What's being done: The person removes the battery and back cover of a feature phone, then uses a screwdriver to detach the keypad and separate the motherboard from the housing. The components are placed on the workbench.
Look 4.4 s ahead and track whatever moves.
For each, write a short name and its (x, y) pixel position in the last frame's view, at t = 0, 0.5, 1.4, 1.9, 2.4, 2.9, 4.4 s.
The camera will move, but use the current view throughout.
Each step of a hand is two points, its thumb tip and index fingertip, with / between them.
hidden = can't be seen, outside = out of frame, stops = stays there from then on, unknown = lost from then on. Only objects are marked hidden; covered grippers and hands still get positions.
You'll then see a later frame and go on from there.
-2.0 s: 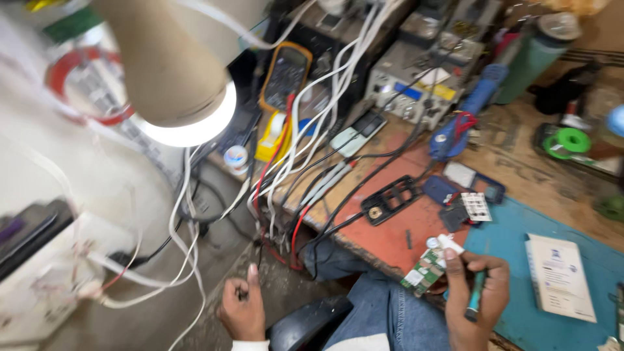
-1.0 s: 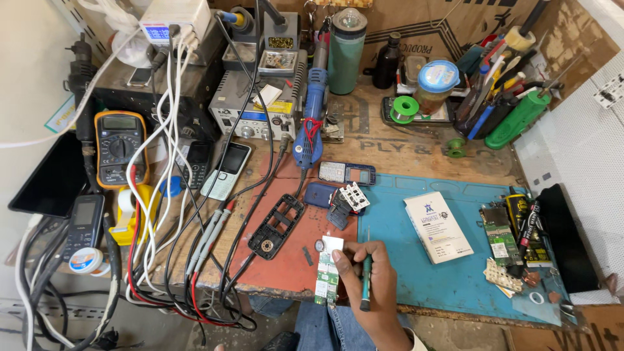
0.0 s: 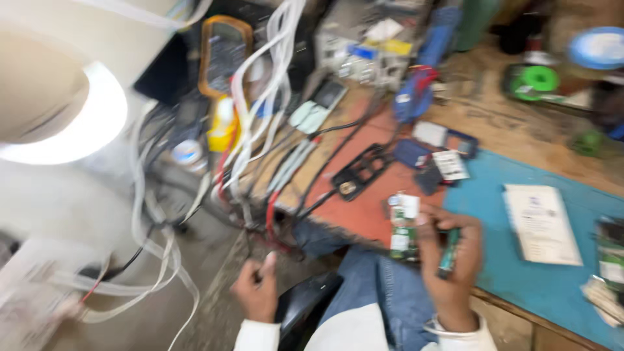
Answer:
small green screwdriver: (449, 250) (449, 256) (448, 266) (450, 263) (448, 264) (451, 266) hidden
white cable with bare wire ends: hidden (161, 290) (137, 302) (119, 309) (133, 308) (164, 320) outside
left hand: (270, 254)/(262, 274) (148, 307)/(155, 308) (105, 310)/(111, 313) (92, 300)/(83, 305) (104, 302)/(105, 302) (155, 323)/(159, 320) outside
right hand: (425, 222)/(444, 225) (426, 215)/(425, 213) (419, 226)/(416, 223) (420, 228)/(418, 224) (419, 228)/(417, 226) (423, 228)/(418, 223) (426, 198)/(422, 199)

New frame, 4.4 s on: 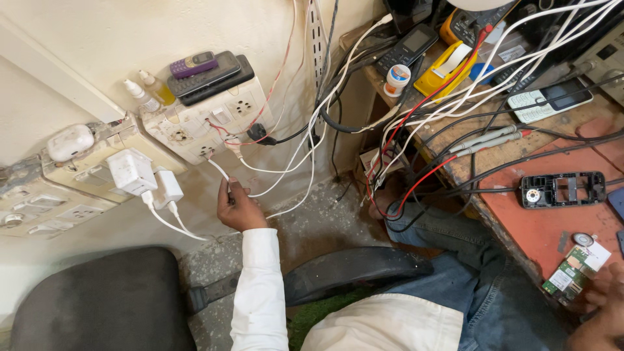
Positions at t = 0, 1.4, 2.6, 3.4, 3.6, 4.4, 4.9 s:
white cable with bare wire ends: (250, 196) (251, 195) (241, 188) (245, 189) (245, 188) (257, 184) (256, 183)
left hand: (233, 178)/(228, 172) (231, 169)/(223, 164) (212, 166)/(211, 166) (218, 157)/(215, 159) (218, 157)/(215, 160) (227, 145)/(219, 145) (223, 136)/(218, 138)
right hand: (618, 261)/(602, 259) (619, 283)/(598, 278) (615, 288)/(600, 281) (615, 283)/(605, 271) (613, 290)/(595, 280) (618, 278)/(599, 273) (616, 282)/(603, 273)

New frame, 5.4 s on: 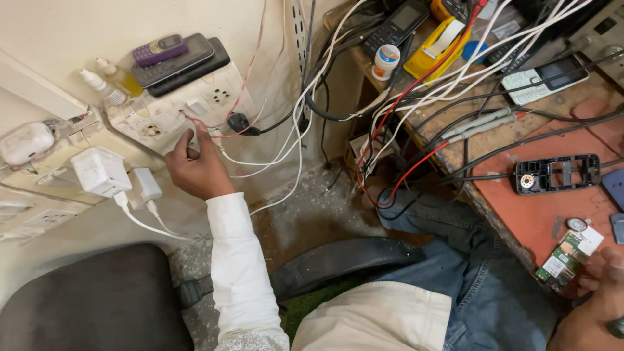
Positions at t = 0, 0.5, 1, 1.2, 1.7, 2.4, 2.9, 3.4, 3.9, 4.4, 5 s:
green phone motherboard with white-backed screen: (569, 256) (569, 256) (569, 256) (569, 256) (569, 256) (569, 256) (573, 249) (584, 223) (575, 209) outside (569, 245)
small green screwdriver: hidden hidden (617, 328) outside outside outside outside outside outside outside outside
white cable with bare wire ends: (238, 176) (235, 176) (234, 176) (237, 176) (236, 175) (268, 175) stops
left hand: (202, 128)/(187, 132) (188, 129)/(182, 128) (193, 126)/(185, 126) (193, 126)/(186, 126) (198, 125)/(183, 130) (545, 273)/(550, 237) (584, 274)/(606, 256) (595, 200)/(593, 195) (589, 200)/(592, 187) outside (561, 271)/(597, 265)
right hand: (614, 274)/(592, 265) (612, 266)/(595, 261) (612, 268)/(595, 259) (620, 271)/(601, 263) (622, 270)/(601, 263) outside outside outside outside outside outside

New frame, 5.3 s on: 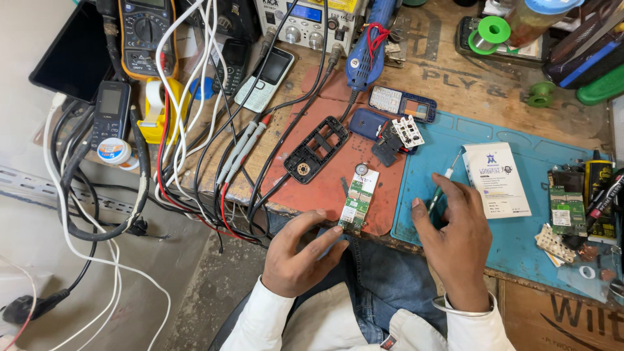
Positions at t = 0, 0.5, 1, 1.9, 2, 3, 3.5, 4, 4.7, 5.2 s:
small green screwdriver: (440, 187) (424, 182) stops
black phone housing frame: (317, 149) (319, 149) (318, 162) (412, 99) (416, 92) (410, 101) stops
left hand: (340, 242)/(336, 226) (313, 182)/(286, 143) (321, 176)/(296, 151) (403, 121)/(405, 82) (407, 112)/(415, 75) (370, 135)/(375, 107) (347, 164)/(341, 158) (344, 162)/(338, 160) (347, 165)/(339, 166) (350, 168)/(341, 168)
right hand: (414, 204)/(436, 177) (411, 202)/(437, 177) (411, 201)/(435, 179) (424, 195)/(444, 178) (425, 194)/(445, 178) (430, 195)/(447, 178) unknown

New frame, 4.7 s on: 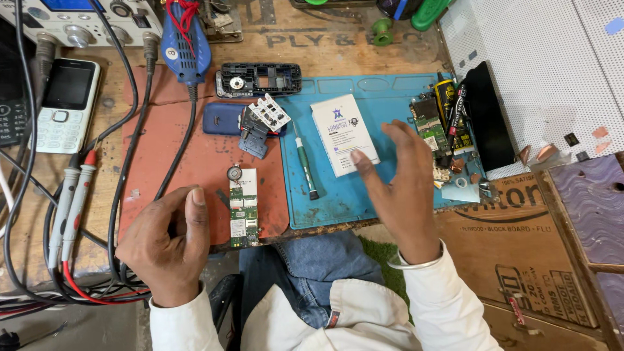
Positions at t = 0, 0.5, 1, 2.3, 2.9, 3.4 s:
green circuit board with dark screen: (429, 125) (434, 124) (482, 126) (400, 147) stops
black marker and yellow-black glue tube: (452, 109) (452, 109) (452, 109) (455, 104) (467, 97) (512, 87)
right hand: (359, 158)/(389, 129) (431, 145)/(457, 125) (477, 137)/(489, 138) (439, 126)/(474, 104) (469, 112)/(485, 84) (507, 111)/(539, 77)

